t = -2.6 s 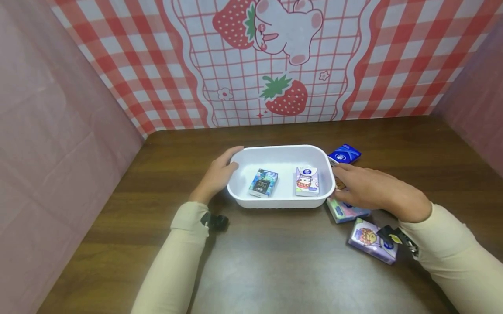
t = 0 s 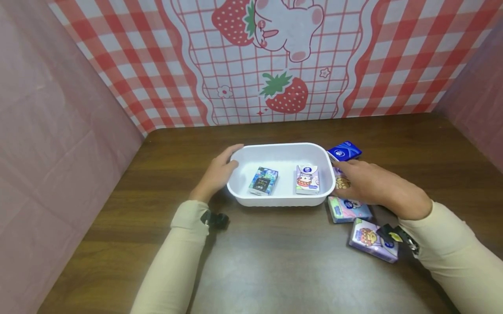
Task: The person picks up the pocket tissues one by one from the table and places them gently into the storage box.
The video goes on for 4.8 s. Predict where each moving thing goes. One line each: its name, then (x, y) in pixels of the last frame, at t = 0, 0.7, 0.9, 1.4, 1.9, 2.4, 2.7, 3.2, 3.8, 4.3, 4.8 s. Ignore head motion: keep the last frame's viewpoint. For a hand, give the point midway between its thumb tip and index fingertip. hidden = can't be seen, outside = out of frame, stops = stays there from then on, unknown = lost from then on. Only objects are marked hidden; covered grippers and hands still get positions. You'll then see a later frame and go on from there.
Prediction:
lilac tissue pack with yellow cartoon: (342, 180) (342, 179) (342, 178) (343, 178) (344, 173) (345, 168) (346, 166) (349, 163) (353, 155) (355, 152) (356, 148)
right hand: (333, 178) (334, 178) (334, 178) (335, 178) (338, 173) (341, 169) (344, 166) (348, 163) (351, 156) (354, 153) (357, 147)

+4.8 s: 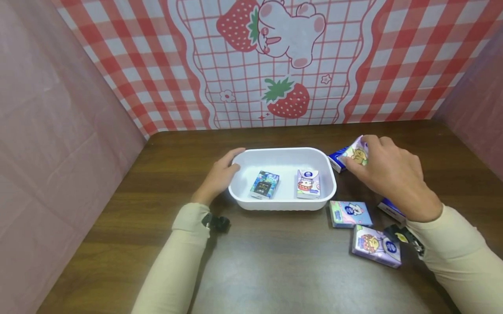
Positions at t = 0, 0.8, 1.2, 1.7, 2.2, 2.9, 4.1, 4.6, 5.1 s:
lilac tissue pack with yellow cartoon: (357, 153) (351, 152) (345, 153) (337, 156) (328, 162) (319, 172) (310, 181) (310, 182) (289, 186)
right hand: (358, 152) (353, 151) (347, 153) (339, 156) (329, 163) (320, 174) (312, 184) stops

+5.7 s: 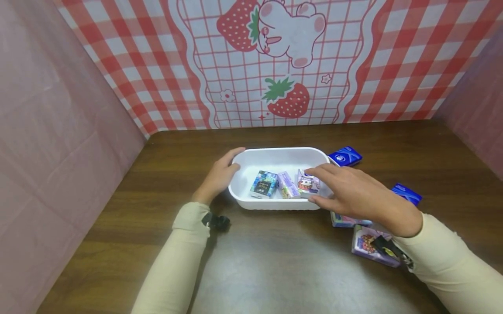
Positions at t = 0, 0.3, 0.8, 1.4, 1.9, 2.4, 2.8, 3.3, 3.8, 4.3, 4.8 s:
pastel blue-green tissue pack: (351, 218) (351, 218) (351, 218) (351, 218) (351, 218) (351, 218) (351, 218) (349, 213) (348, 212) (347, 211) (346, 208)
right hand: (311, 186) (314, 185) (320, 185) (329, 187) (336, 199) (345, 217) (344, 220) (345, 221) (345, 220) (343, 216) (342, 210)

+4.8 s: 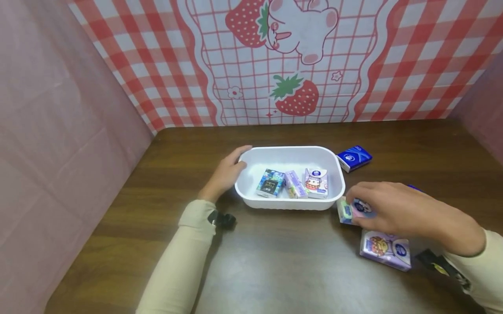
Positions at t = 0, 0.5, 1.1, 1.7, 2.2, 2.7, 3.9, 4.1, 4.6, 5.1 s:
pastel blue-green tissue pack: (357, 211) (361, 209) (365, 207) (366, 203) (367, 201) (362, 196) (347, 186) (345, 186) (341, 182) (336, 178)
right hand: (351, 212) (350, 206) (354, 204) (355, 198) (357, 193) (354, 188) (342, 178) (340, 178) (337, 174) (333, 170)

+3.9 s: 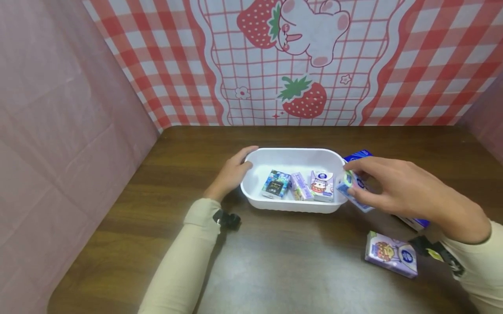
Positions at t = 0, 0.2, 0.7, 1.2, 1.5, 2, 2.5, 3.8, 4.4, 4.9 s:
pastel blue-green tissue pack: (355, 190) (353, 189) (349, 186) (344, 181) (342, 180) (339, 175) (329, 174) (324, 181) stops
right hand: (350, 182) (348, 181) (344, 178) (341, 173) (340, 172) (339, 170) (331, 172) (327, 179) stops

